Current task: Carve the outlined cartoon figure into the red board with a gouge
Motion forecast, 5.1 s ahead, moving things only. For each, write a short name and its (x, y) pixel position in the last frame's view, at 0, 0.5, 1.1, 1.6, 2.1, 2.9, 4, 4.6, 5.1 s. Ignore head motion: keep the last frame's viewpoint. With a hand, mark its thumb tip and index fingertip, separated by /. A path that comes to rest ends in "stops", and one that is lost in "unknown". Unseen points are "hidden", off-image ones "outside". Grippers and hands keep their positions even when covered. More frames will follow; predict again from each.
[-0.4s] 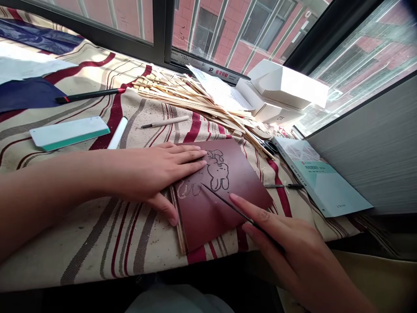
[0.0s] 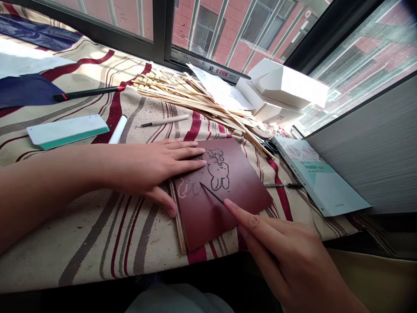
black-handled thin carving tool: (236, 213) (233, 216) (234, 216) (229, 219) (228, 219) (221, 223) stops
right hand: (252, 227)/(225, 200) (246, 233)/(223, 204) (248, 232)/(225, 200) (239, 237)/(222, 203) (238, 238)/(222, 205) (239, 251)/(217, 210) (240, 255)/(214, 212) (235, 264)/(215, 217) (246, 261)/(216, 213)

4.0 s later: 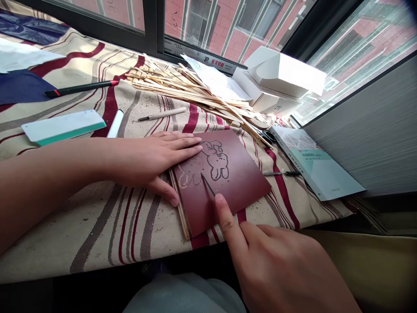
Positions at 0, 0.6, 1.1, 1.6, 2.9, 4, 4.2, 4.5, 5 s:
black-handled thin carving tool: (223, 211) (223, 214) (223, 212) (294, 168) (209, 134) (210, 136) (208, 138) stops
right hand: (241, 237)/(215, 200) (237, 246)/(216, 204) (246, 243)/(217, 200) (284, 170)/(291, 166) (220, 56)/(216, 112) (214, 73)/(216, 115) (208, 80)/(211, 117) (209, 75)/(213, 117) (202, 73)/(207, 116)

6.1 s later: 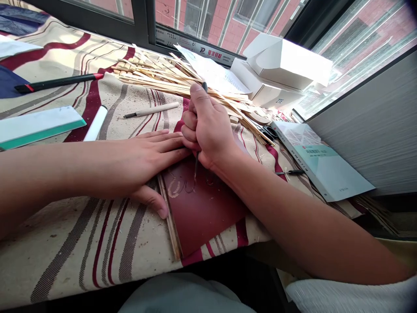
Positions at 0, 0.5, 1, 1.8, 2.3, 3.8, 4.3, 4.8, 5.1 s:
right hand: (191, 69)/(200, 109) (198, 67)/(203, 108) (170, 64)/(187, 111) (199, 58)/(208, 107) (203, 74)/(210, 113) (204, 68)/(211, 110) (200, 61)/(209, 106) (202, 80)/(211, 117) (208, 58)/(210, 109)

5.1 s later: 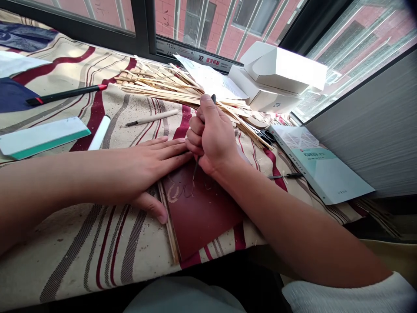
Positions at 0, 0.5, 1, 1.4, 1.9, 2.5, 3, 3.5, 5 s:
red board with cartoon outline: (203, 195) (203, 195) (203, 195) (203, 195) (203, 195) (203, 195) (203, 195) (200, 180) (196, 182)
black-handled thin carving tool: (201, 143) (198, 145) (201, 148) (249, 117) (243, 127) (240, 129) (241, 138) stops
pale wooden-handled gouge: (152, 118) (152, 118) (152, 118) (152, 118) (152, 116) (169, 99) (195, 107) (187, 126) (192, 136)
left hand: (165, 222)/(195, 152) (171, 221)/(194, 154) (168, 221)/(195, 155) (167, 200)/(194, 169) (149, 121)/(144, 114) (168, 114)/(170, 112) (218, 87)/(221, 94) (219, 88)/(199, 111) (248, 100)/(209, 123)
right hand: (204, 72)/(207, 118) (190, 72)/(201, 117) (202, 78)/(209, 121) outside/(273, 90) (243, 134)/(243, 137) (244, 134)/(240, 126) (251, 206)/(233, 168) (237, 202)/(221, 174) (182, 138)/(174, 130)

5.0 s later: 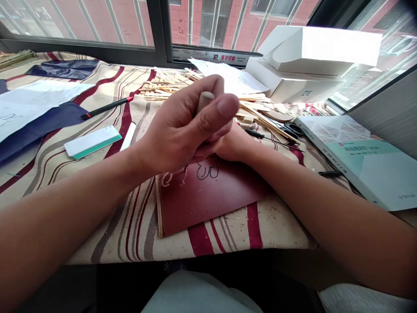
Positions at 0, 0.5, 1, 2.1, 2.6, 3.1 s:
pale wooden-handled gouge: (196, 133) (186, 137) (181, 133) (207, 139) (222, 146) (216, 139)
left hand: (248, 94)/(211, 120) (238, 89)/(199, 135) (229, 56)/(199, 131) (267, 85)/(219, 137) (250, 104)/(233, 149) (285, 86)/(225, 137)
right hand: (195, 137)/(188, 130) (188, 161)/(188, 159) (192, 163)/(192, 161) (204, 136)/(204, 135) unknown

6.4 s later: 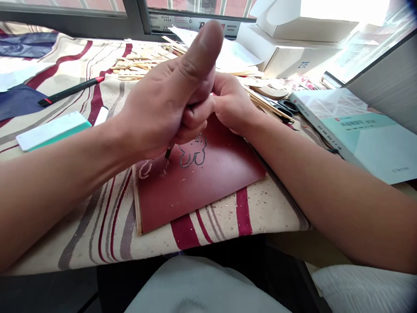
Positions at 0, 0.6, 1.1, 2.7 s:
pale wooden-handled gouge: (184, 117) (183, 117) (171, 114) (170, 122)
right hand: (194, 109)/(201, 103) (194, 103)/(205, 97) (196, 107)/(191, 106) (193, 117)/(186, 114)

